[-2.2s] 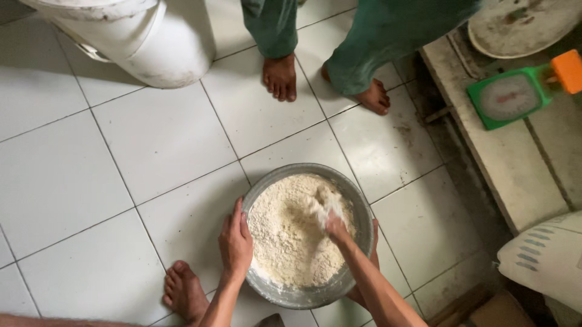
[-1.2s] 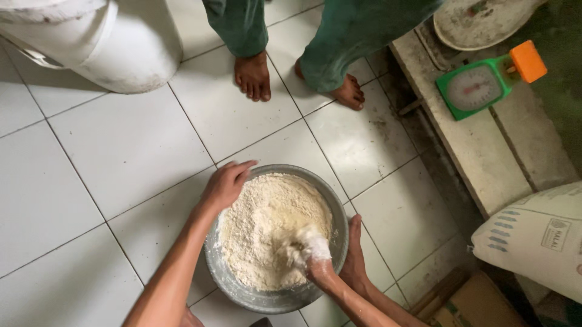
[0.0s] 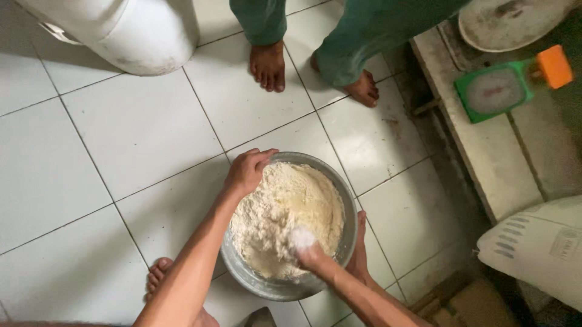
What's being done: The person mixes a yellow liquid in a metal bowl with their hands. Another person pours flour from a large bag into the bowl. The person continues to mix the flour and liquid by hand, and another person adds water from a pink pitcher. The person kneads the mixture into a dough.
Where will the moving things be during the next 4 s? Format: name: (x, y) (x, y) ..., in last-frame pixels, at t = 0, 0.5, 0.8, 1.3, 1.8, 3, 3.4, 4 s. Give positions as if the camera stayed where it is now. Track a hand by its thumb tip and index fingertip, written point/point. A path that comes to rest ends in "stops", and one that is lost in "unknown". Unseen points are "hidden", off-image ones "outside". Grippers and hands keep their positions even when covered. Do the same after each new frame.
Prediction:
left hand: (266, 160)/(276, 149) (233, 205)/(228, 187) (225, 214)/(225, 194) (233, 180)/(242, 162) (270, 155)/(281, 145) (237, 180)/(246, 158) (256, 169)/(258, 149) (234, 205)/(228, 187)
right hand: (287, 249)/(288, 235) (315, 222)/(324, 213) (307, 197)/(312, 187) (291, 195)/(291, 184) (284, 249)/(281, 244) (298, 214)/(298, 206) (284, 255)/(283, 249) (309, 216)/(313, 206)

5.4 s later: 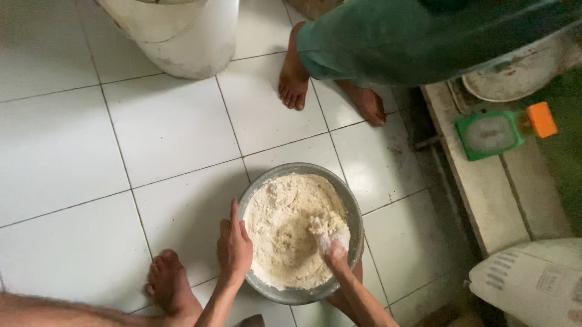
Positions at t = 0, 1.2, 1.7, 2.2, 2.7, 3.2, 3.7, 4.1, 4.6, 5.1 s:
round grey metal bowl: (298, 233) (294, 235) (297, 232) (285, 226) (286, 234) (291, 229) (294, 225) (293, 224) (280, 228) (279, 231)
pale flour dough mixture: (295, 232) (291, 234) (295, 229) (280, 220) (283, 233) (289, 224) (293, 219) (292, 220) (282, 224) (278, 230)
left hand: (244, 225)/(233, 203) (263, 180)/(271, 164) (239, 237)/(227, 218) (227, 201)/(228, 180) (262, 175)/(281, 159) (232, 213)/(223, 193) (238, 250)/(223, 230) (235, 248)/(221, 227) (219, 226)/(209, 203) (218, 224)/(210, 202)
right hand: (319, 238)/(326, 228) (294, 276)/(292, 265) (314, 229)/(320, 220) (337, 214)/(315, 199) (297, 251)/(297, 232) (270, 238)/(275, 230) (286, 232)/(288, 227) (286, 228)/(289, 220) (309, 226)/(312, 213) (294, 206)/(292, 194)

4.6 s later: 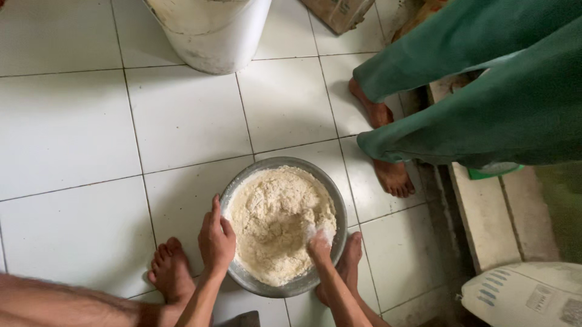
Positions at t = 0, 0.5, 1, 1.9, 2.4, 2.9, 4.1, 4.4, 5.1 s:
pale flour dough mixture: (280, 224) (276, 230) (282, 223) (283, 225) (283, 223) (291, 216) (282, 224) stops
left hand: (223, 219)/(215, 196) (221, 218)/(216, 195) (236, 187)/(239, 166) (227, 205)/(226, 188) (228, 203)/(226, 185) (237, 199)/(235, 181) stops
right hand: (307, 229)/(311, 217) (294, 208)/(293, 196) (287, 235)/(287, 224) (297, 237)/(295, 228) (281, 232)/(283, 224) (299, 234)/(299, 226) (291, 233)/(293, 230) (307, 243)/(309, 241) (300, 237)/(302, 236)

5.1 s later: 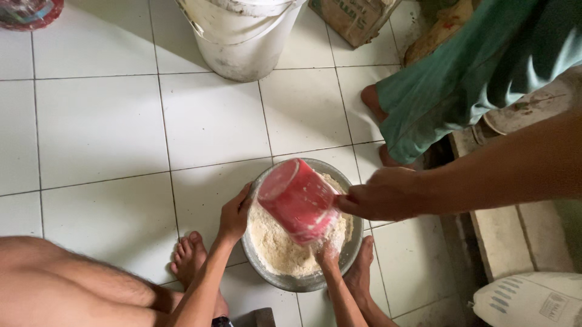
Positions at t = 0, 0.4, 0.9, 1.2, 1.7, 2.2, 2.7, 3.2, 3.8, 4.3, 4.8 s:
pale flour dough mixture: (295, 232) (292, 235) (293, 231) (293, 227) (297, 222) (299, 219) hidden hidden hidden hidden hidden
left hand: (250, 198)/(249, 182) (247, 198)/(248, 181) (249, 199)/(248, 183) (248, 200)/(247, 183) (248, 200)/(246, 184) (248, 202)/(245, 186) (244, 222)/(237, 204) (237, 198)/(236, 184) (275, 175)/(281, 164) (252, 199)/(245, 183) (258, 250)/(246, 237)
right hand: (310, 241)/(312, 240) (293, 230)/(295, 230) (299, 238)/(301, 236) (280, 237)/(282, 236) (295, 233)/(300, 234) (301, 232)/(304, 233) unknown

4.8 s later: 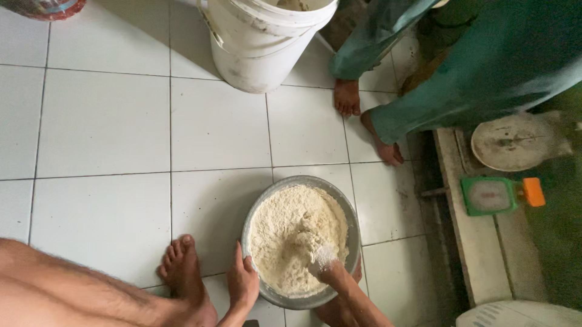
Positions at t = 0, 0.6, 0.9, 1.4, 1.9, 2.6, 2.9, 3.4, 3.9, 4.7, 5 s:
round grey metal bowl: (301, 243) (285, 245) (287, 243) (291, 240) stops
pale flour dough mixture: hidden (277, 243) (278, 241) (290, 236) stops
left hand: (248, 259)/(236, 246) (227, 229)/(223, 210) (228, 227)/(224, 208) (238, 223)/(235, 205) stops

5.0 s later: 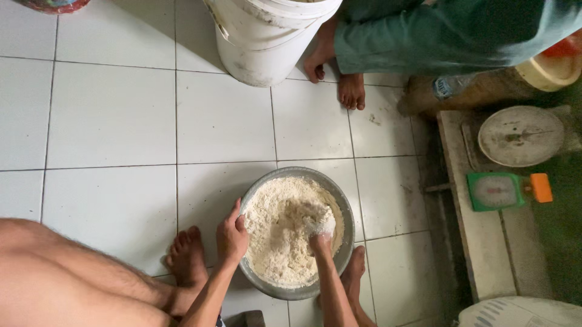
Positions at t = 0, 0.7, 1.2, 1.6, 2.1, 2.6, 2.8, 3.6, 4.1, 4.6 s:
round grey metal bowl: (296, 233) (294, 233) (291, 233) (290, 232) (289, 231) (288, 232) (290, 233) (290, 237) (294, 246) (300, 242)
pale flour dough mixture: (293, 231) (290, 230) (287, 230) (285, 229) (284, 229) (284, 231) (283, 233) (279, 242) (285, 249) (297, 240)
left hand: (242, 215)/(238, 198) (240, 216)/(237, 199) (237, 216)/(234, 197) (236, 216)/(233, 198) (243, 198)/(244, 179) (243, 198)/(244, 180) (247, 196)/(245, 179) (243, 196)/(244, 183) (278, 188)/(287, 176) (250, 220)/(243, 209)
right hand: (310, 228)/(310, 230) (309, 234)/(311, 231) (295, 232)/(297, 224) (298, 231)/(301, 225) (298, 234)/(302, 219) (304, 238)/(306, 228) (308, 241)/(307, 228) (290, 231)/(290, 221) (280, 270)/(277, 252) (295, 254)/(294, 239)

